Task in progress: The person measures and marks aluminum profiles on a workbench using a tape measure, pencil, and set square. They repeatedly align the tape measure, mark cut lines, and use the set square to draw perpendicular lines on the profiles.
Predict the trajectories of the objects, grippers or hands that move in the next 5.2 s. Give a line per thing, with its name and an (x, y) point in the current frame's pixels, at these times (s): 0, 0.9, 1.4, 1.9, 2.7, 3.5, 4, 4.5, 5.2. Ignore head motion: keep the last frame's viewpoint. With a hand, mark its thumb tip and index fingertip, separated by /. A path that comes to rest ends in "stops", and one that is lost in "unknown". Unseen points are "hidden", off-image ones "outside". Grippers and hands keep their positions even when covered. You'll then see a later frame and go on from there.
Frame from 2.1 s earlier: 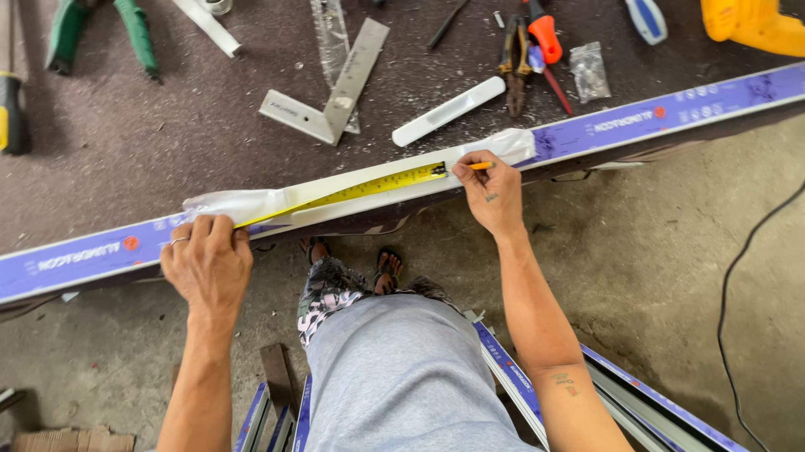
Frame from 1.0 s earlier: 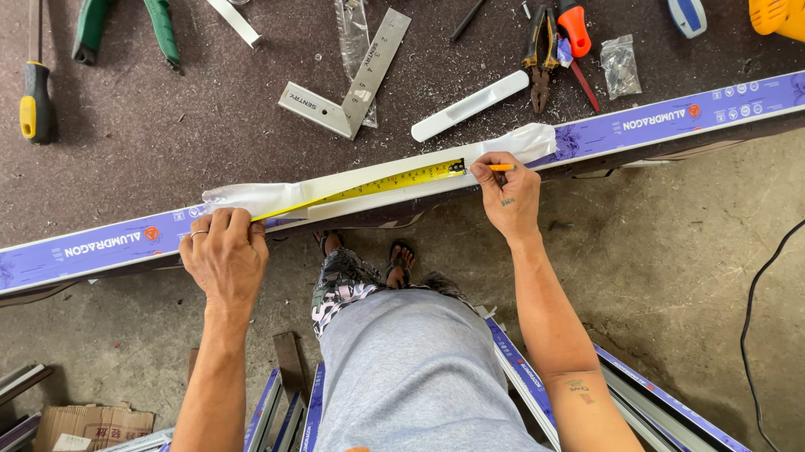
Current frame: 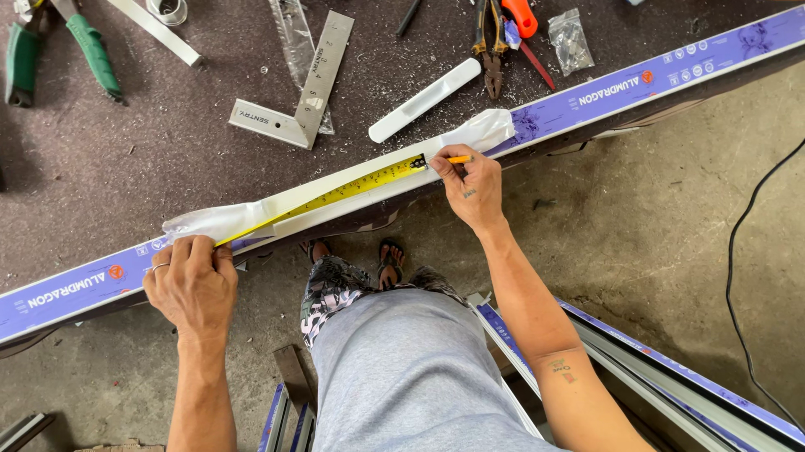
yellow and grey tape measure: (322, 200) (321, 197) (312, 198) (312, 198) (309, 195) (307, 192) (325, 184) (307, 196) (328, 194)
orange pencil: (455, 159) (464, 155) (389, 217) (329, 216) (324, 212) (365, 212) (495, 173) (472, 131) (462, 145)
left hand: (221, 245)/(212, 257) (221, 241)/(212, 253) (209, 244)/(198, 247) (215, 240)/(203, 240) (216, 237)/(204, 239) (209, 238)/(200, 240) (221, 232)/(213, 242) (214, 258)/(207, 260) (224, 239)/(212, 246)
right hand: (430, 159)/(438, 157) (443, 152)/(444, 150) (376, 213)/(374, 205) (312, 216)/(313, 210) (306, 213)/(308, 207) (347, 214)/(344, 208) (478, 164)/(469, 165) (460, 127)/(447, 143) (444, 141)/(437, 149)

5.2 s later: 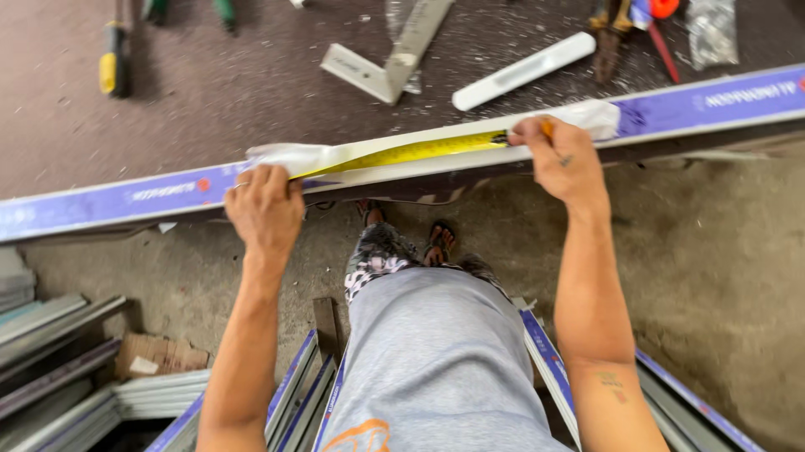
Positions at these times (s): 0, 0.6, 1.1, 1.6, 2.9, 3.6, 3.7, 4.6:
yellow and grey tape measure: (398, 154) (396, 151) (393, 153) (394, 152) (402, 145) (350, 140) (345, 145) (232, 71)
orange pencil: (545, 128) (530, 114) (524, 102) (525, 104) (536, 110) (511, 70) (450, 102) (434, 224)
left hand: (295, 179)/(284, 183) (296, 178)/(285, 180) (295, 178)/(284, 182) (294, 176)/(283, 181) (295, 170)/(284, 167) (318, 174)/(276, 100) (338, 178)/(293, 90) (341, 80)/(353, 45)
right hand: (527, 120)/(517, 130) (507, 130)/(512, 115) (504, 123)/(505, 116) (502, 124)/(505, 119) (508, 120)/(510, 113) (483, 81)/(486, 73) (427, 109)/(430, 104) (419, 206)/(415, 208)

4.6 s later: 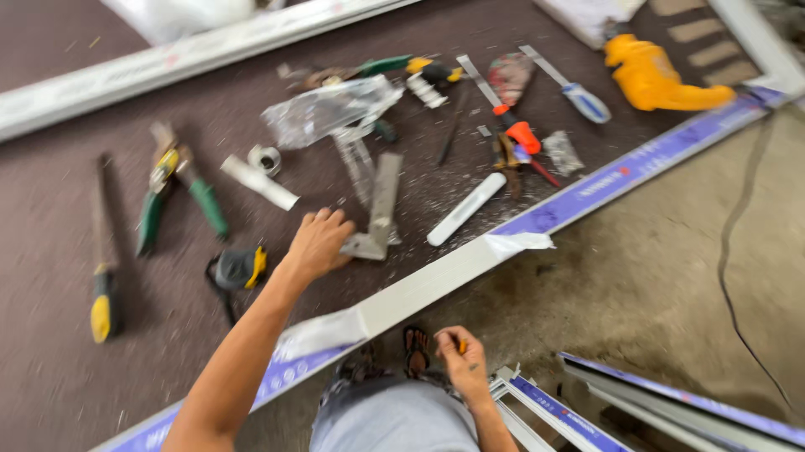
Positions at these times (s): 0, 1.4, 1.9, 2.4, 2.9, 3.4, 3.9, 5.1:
orange pencil: (462, 345) (409, 354) (409, 355) (444, 346) (416, 338) (425, 351) (416, 340) (456, 377)
steel set square: (381, 221) (374, 319) (374, 314) stops
left hand: (349, 259)/(352, 230) (377, 385)/(377, 324) stops
right hand: (443, 335)/(438, 338) (391, 349)/(384, 361) (399, 350)/(387, 362) (442, 343)/(431, 343) (403, 333)/(403, 326) (414, 345)/(412, 342) (404, 336)/(403, 329) (446, 375)/(444, 369)

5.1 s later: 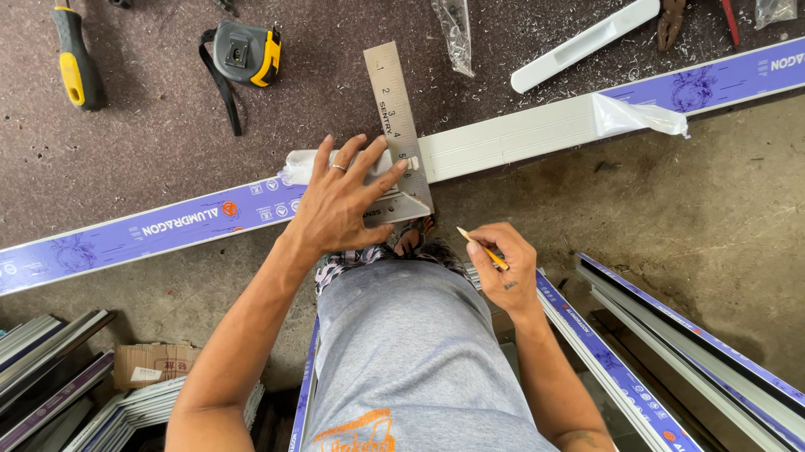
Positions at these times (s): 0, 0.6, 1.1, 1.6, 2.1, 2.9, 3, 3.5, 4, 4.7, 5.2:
orange pencil: (484, 250) (472, 220) (573, 208) (586, 198) (617, 184) (604, 158) (603, 159) (618, 191) (612, 164) (619, 219) (618, 227)
steel set square: (402, 146) (417, 132) (530, 118) (520, 119) (530, 118) (532, 114) (532, 115) (536, 114) (537, 116) (536, 116) (490, 131)
left hand: (389, 229)/(406, 165) (409, 216)/(427, 144) (524, 196)/(560, 125) (533, 188)/(561, 121) (535, 189)/(563, 122) (539, 189)/(562, 122) (540, 189)/(563, 122) (543, 190)/(566, 123) (540, 194)/(565, 128) (543, 197)/(566, 131) (551, 206)/(538, 141)
right hand: (473, 244)/(473, 237) (456, 203)/(436, 211) (564, 182)/(533, 196) (573, 180)/(545, 193) (610, 184)/(608, 168) (589, 148)/(596, 133) (588, 149)/(594, 133) (604, 180)/(606, 169) (596, 155)/(602, 140) (604, 214)/(601, 203) (609, 225)/(608, 215)

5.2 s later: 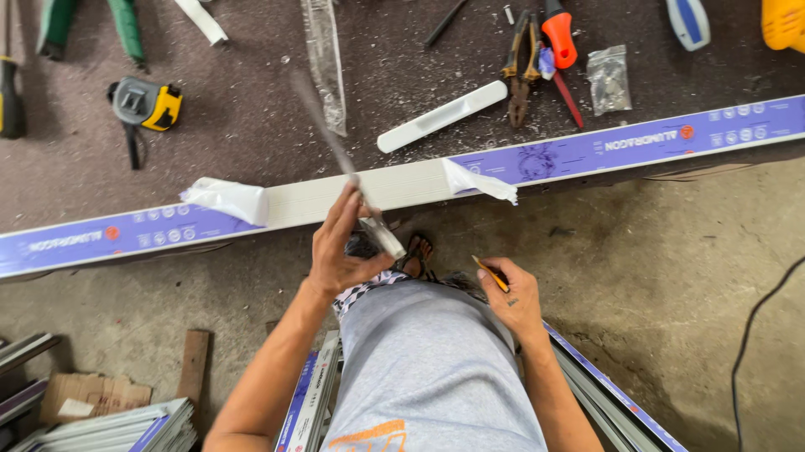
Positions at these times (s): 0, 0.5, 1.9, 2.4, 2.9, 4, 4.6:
orange pencil: (492, 275) (463, 279) (482, 271) (616, 242) hidden hidden hidden
steel set square: (351, 178) (149, 111) (291, 59) stops
white aluminum frame with purple film: (371, 191) (371, 191) (371, 191) (371, 191) (405, 177) (431, 170) (491, 148)
yellow electric drill: (785, 25) (785, 25) (785, 25) (785, 25) outside outside outside
left hand: (394, 249)/(356, 188) (246, 193)/(174, 147) unknown
right hand: (483, 272)/(484, 263) (451, 277)/(450, 260) (471, 273)/(473, 270) (611, 233)/(606, 219) outside outside outside

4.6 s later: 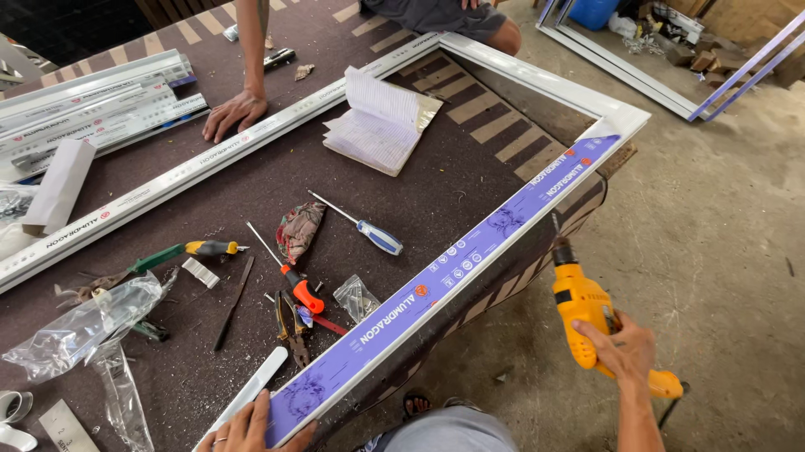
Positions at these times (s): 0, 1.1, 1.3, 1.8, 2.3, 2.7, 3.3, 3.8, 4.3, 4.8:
orange pencil: hidden hidden hidden hidden hidden (169, 402) (95, 430) (100, 446) (128, 433) (148, 422)
steel set square: (65, 429) (65, 429) (65, 429) (65, 429) (65, 429) (65, 429) outside outside (79, 382) (101, 360)
white aluminum frame with purple film: (270, 421) outside outside outside outside outside outside outside outside outside
yellow electric drill: (587, 319) (436, 204) stops
left hand: (305, 433)/(261, 396) (296, 428)/(241, 385) (297, 413)/(243, 372) outside outside outside outside outside outside outside
right hand: (578, 323)/(613, 314) outside/(291, 425) (234, 441)/(230, 408) (239, 394)/(240, 393) (190, 419)/(178, 423) (163, 403)/(153, 404) (84, 433)/(75, 420) outside/(72, 447) (93, 451)/(94, 431) (115, 438)/(112, 421)

